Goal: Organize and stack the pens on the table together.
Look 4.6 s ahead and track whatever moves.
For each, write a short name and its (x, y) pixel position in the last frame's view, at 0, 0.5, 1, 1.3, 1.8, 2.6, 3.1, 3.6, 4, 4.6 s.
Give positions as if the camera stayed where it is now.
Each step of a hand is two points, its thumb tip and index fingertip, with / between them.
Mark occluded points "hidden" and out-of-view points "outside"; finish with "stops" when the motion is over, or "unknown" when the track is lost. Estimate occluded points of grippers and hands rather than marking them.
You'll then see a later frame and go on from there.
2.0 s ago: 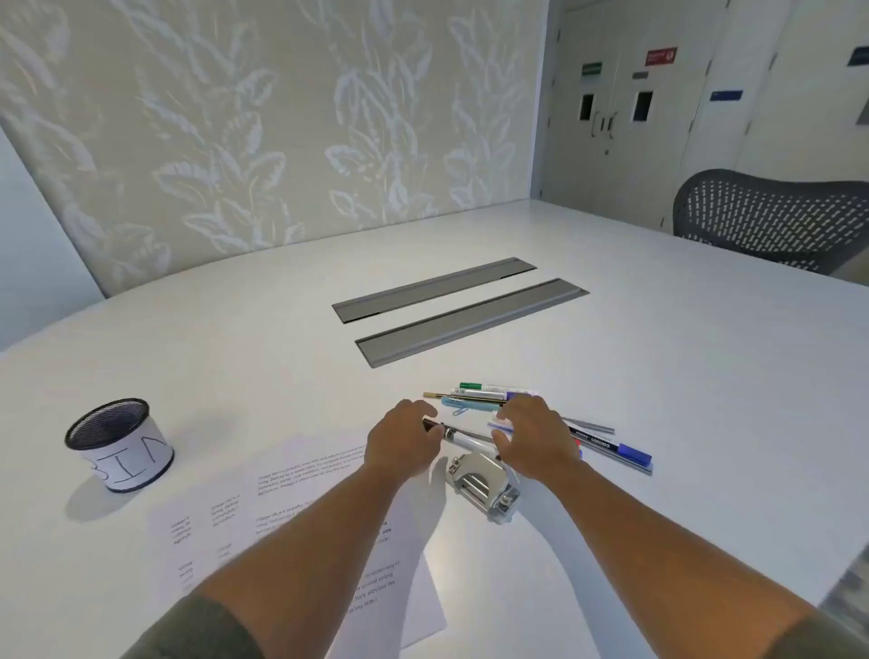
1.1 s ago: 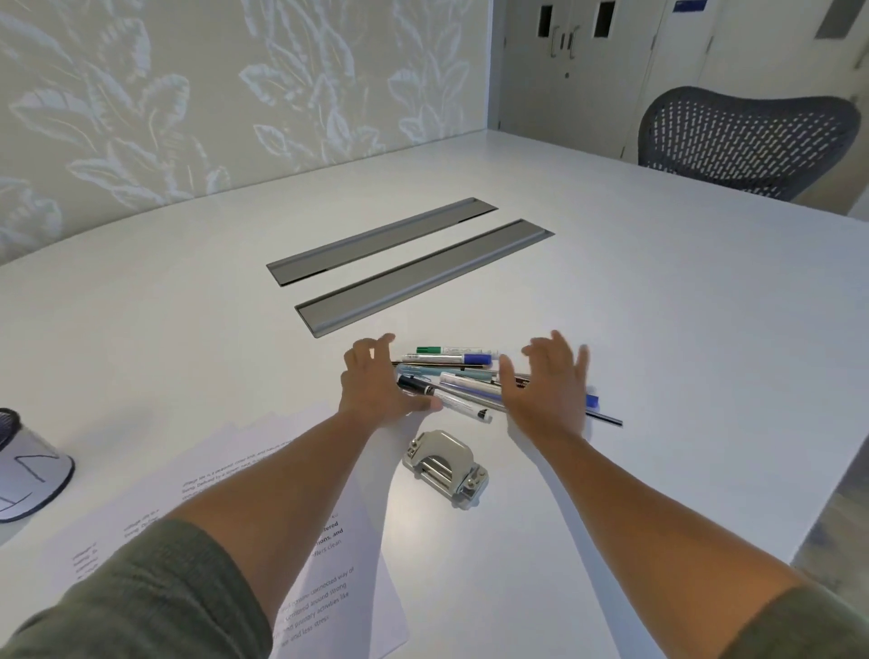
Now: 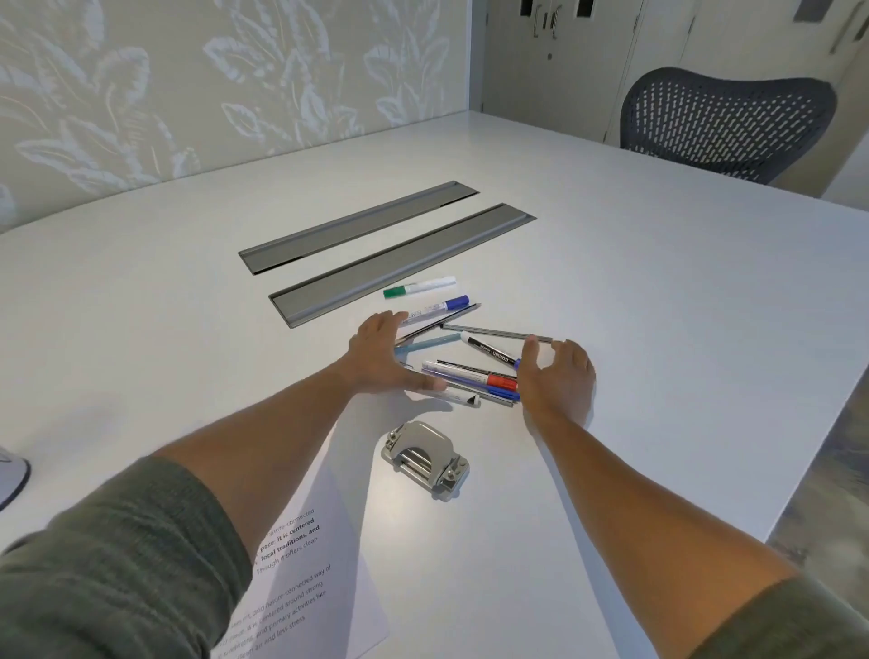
bunch of pens and markers: (459, 361) (461, 361) (453, 363) (452, 364) (453, 366) (451, 363) (453, 365) (451, 365) (454, 339) (465, 311)
white marker with green cap: (420, 287) (408, 252) (399, 231) (399, 221) (397, 209) (402, 183) stops
left hand: (444, 377)/(407, 316) (450, 330)/(418, 309) (413, 323)/(412, 313) (426, 327)/(413, 329) (410, 319)/(407, 310) (416, 304)/(416, 312) (435, 313)/(445, 313) (437, 339)/(427, 329) (452, 335)/(426, 313) (459, 297)/(441, 283)
right hand: (539, 339)/(556, 344) (498, 335)/(517, 330) (497, 349)/(488, 347) (504, 351)/(489, 340) (511, 355)/(497, 348) (488, 339)/(493, 332) (470, 344)/(477, 337) (438, 400)/(456, 346) (446, 363)/(462, 328) (459, 333)/(466, 307)

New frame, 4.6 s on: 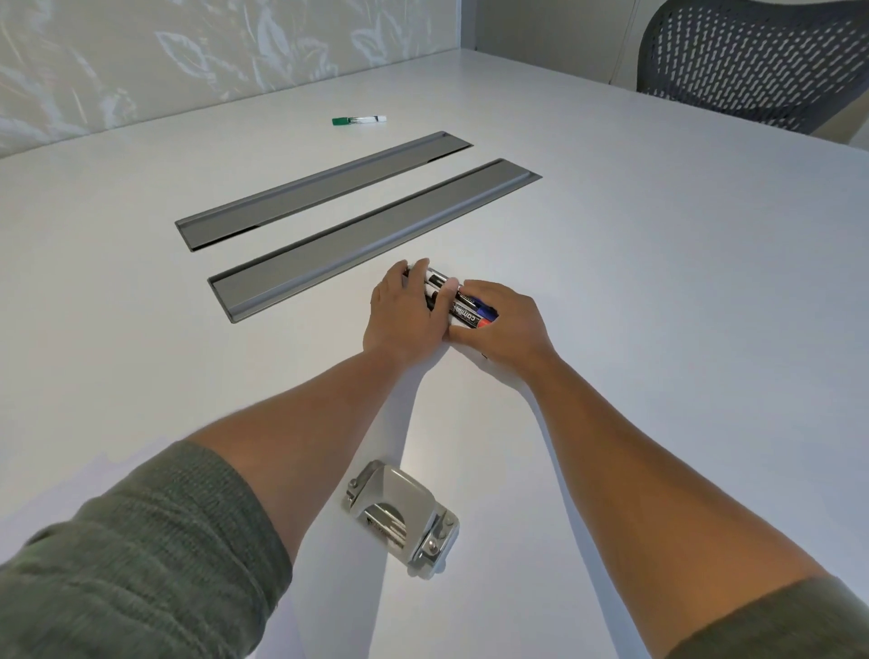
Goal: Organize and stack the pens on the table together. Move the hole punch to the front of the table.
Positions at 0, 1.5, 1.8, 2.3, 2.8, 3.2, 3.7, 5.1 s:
bunch of pens and markers: (455, 300) (463, 281) (466, 288) (468, 293) stops
metal hole punch: (401, 516) (401, 516) (401, 516) (401, 516) (401, 516) (401, 516) (392, 513) (151, 323)
left hand: (447, 282)/(425, 261) (433, 266)/(436, 260) (421, 283)/(418, 271) (391, 320)/(396, 305) (341, 373)/(363, 357) (357, 429)/(371, 416) (356, 432)/(365, 419) (139, 322)/(144, 330)
right hand: (447, 330)/(455, 296) (455, 292)/(475, 275) (486, 279)/(509, 274) (479, 328)/(504, 306) (445, 392)/(453, 389) (403, 435)/(414, 443) (374, 481)/(377, 458) (159, 329)/(161, 321)

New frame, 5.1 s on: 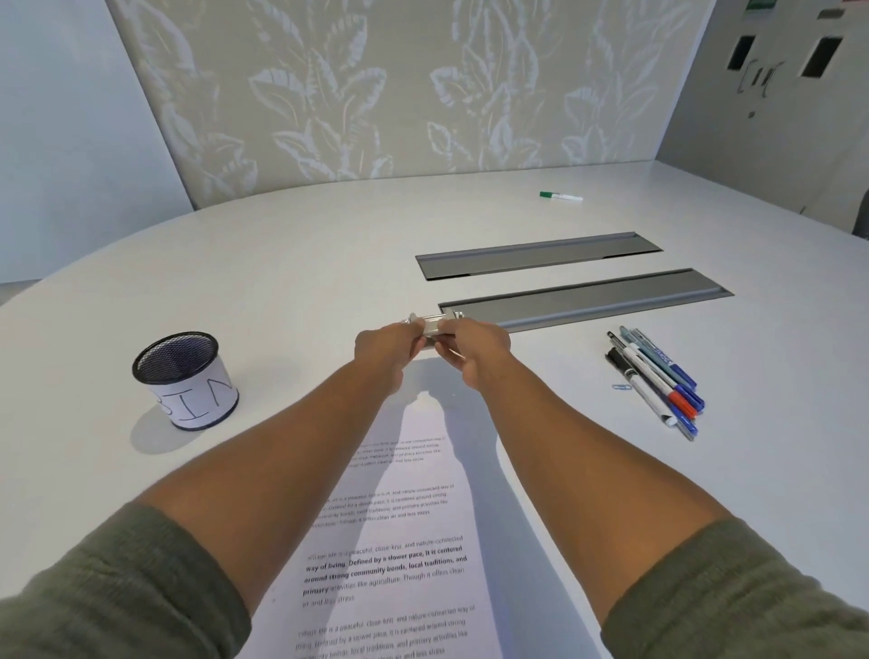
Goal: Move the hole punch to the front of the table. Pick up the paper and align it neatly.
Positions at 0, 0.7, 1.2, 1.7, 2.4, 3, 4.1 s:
metal hole punch: (434, 327) (413, 332) (415, 336) stops
stack of printed paper sheets: (380, 543) (380, 543) (380, 543) (380, 543) (380, 543) (367, 566) (414, 545)
left hand: (422, 324)/(419, 330) (403, 323)/(397, 325) (393, 327)/(392, 340) (396, 361)/(388, 369) (299, 468)/(266, 459) (262, 506)/(211, 507) (329, 479)/(320, 470)
right hand: (438, 333)/(441, 328) (421, 325)/(423, 326) (436, 338)/(435, 340) (436, 380)/(437, 380) (421, 492)/(467, 455) (423, 523)/(465, 475) (492, 485)/(506, 456)

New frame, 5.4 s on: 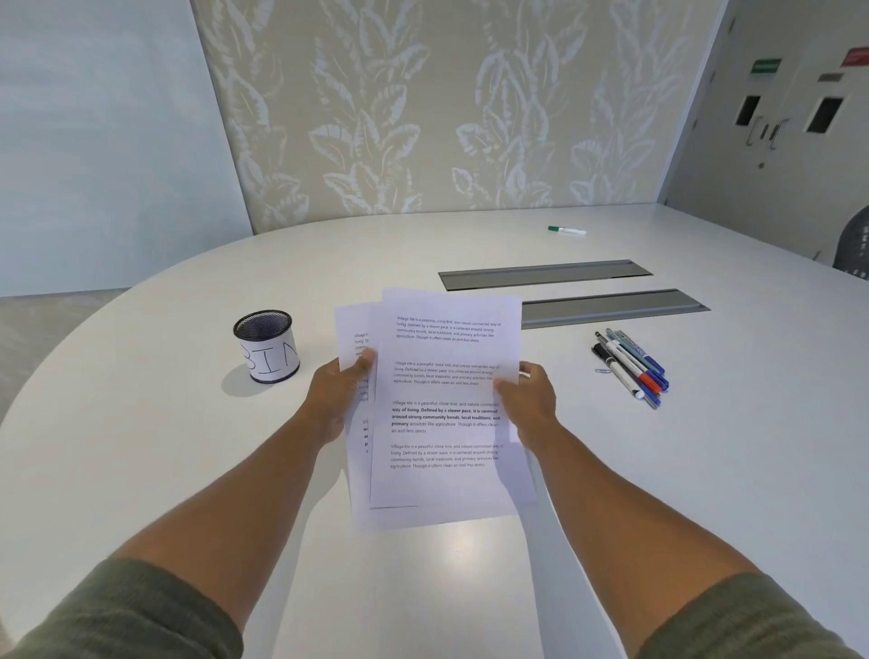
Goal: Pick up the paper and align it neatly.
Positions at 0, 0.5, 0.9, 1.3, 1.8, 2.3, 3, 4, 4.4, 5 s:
stack of printed paper sheets: (437, 408) (445, 407) (447, 408) (443, 410) (444, 408) (443, 395) (473, 316) (471, 330) (489, 315) (485, 307)
left hand: (374, 352)/(381, 355) (374, 350)/(381, 356) (376, 349)/(384, 353) (380, 349)/(388, 352) (374, 339)/(398, 352) (420, 363)/(416, 354) (445, 293)/(442, 286) (445, 328)/(438, 318) (414, 323)/(404, 323) (431, 328)/(421, 323)
right hand: (502, 382)/(509, 368) (539, 397)/(536, 388) (536, 395)/(534, 388) (526, 395)/(522, 383) (515, 388)/(518, 379) (495, 374)/(508, 358) (518, 305)/(530, 297) (520, 332)/(526, 326) (537, 331)/(541, 320) (516, 348)/(528, 338)

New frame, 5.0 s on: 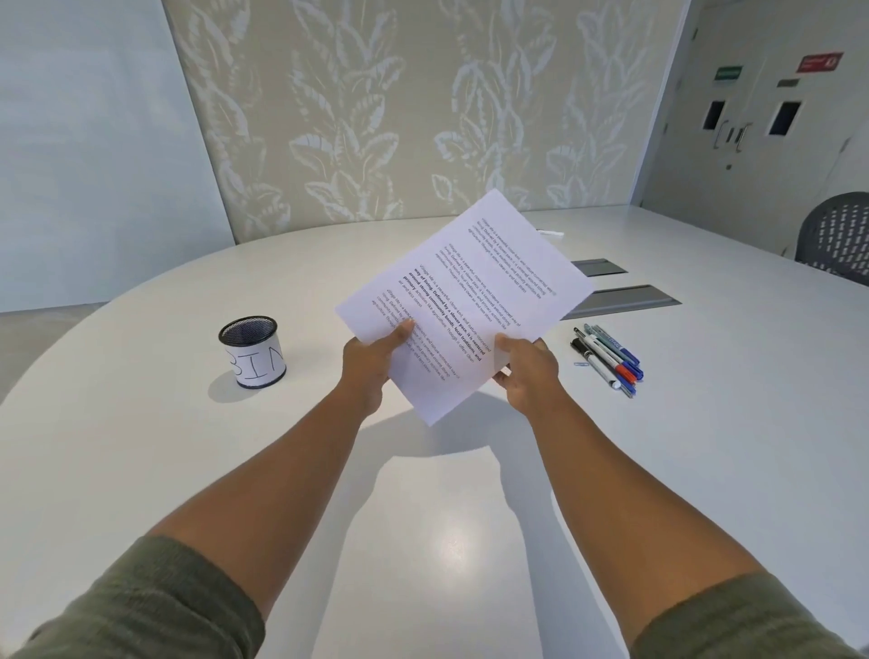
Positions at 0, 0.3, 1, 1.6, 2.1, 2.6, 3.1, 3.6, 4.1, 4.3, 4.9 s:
stack of printed paper sheets: (464, 304) (457, 315) (454, 320) (453, 334) (452, 349) (467, 330) (469, 323) (453, 341) (419, 365) (414, 380) (428, 397)
left hand: (413, 327)/(404, 322) (402, 326)/(393, 319) (400, 322)/(391, 318) (400, 340)/(393, 335) (399, 367)/(390, 357) (378, 342)/(365, 338) (396, 347)/(386, 357) (355, 348)/(328, 336) (382, 344)/(361, 327) (384, 345)/(369, 345) (383, 349)/(377, 369)
right hand: (496, 343)/(506, 333) (521, 347)/(541, 351) (520, 349)/(530, 345) (515, 359)/(523, 355) (518, 379)/(525, 370) (531, 367)/(534, 362) (518, 369)/(523, 364) (513, 376)/(517, 367) (489, 377)/(492, 362) (486, 381)/(488, 364) (494, 365)/(495, 366)

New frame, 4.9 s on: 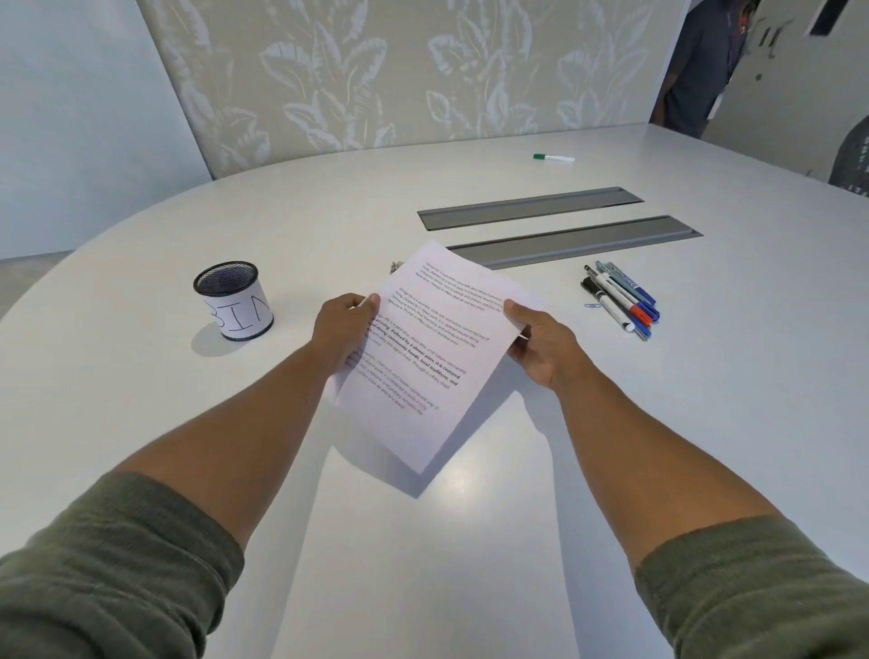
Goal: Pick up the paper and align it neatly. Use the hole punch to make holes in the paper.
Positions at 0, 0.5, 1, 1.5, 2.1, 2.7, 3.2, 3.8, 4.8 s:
metal hole punch: (396, 268) (396, 268) (396, 268) (425, 258) (435, 263) (417, 295) (400, 321) (407, 348) (406, 346)
stack of printed paper sheets: (428, 347) (455, 343) (493, 322) (496, 305) (498, 304) (494, 316) (505, 320) (495, 341) (473, 351)
left hand: (376, 295)/(370, 317) (395, 312)/(401, 325) (418, 300)/(421, 307) (426, 262)/(433, 271) (418, 271)/(427, 270) (393, 290)/(406, 288) (374, 313)/(379, 321) (387, 339)/(392, 347) (391, 337)/(398, 348)
right hand: (499, 310)/(500, 311) (496, 341)/(496, 326) (538, 326)/(539, 311) (536, 309)/(536, 295) (537, 308)/(537, 296) (536, 308)/(537, 302) (543, 308)/(546, 303) (532, 330)/(533, 321) (514, 343)/(515, 335)

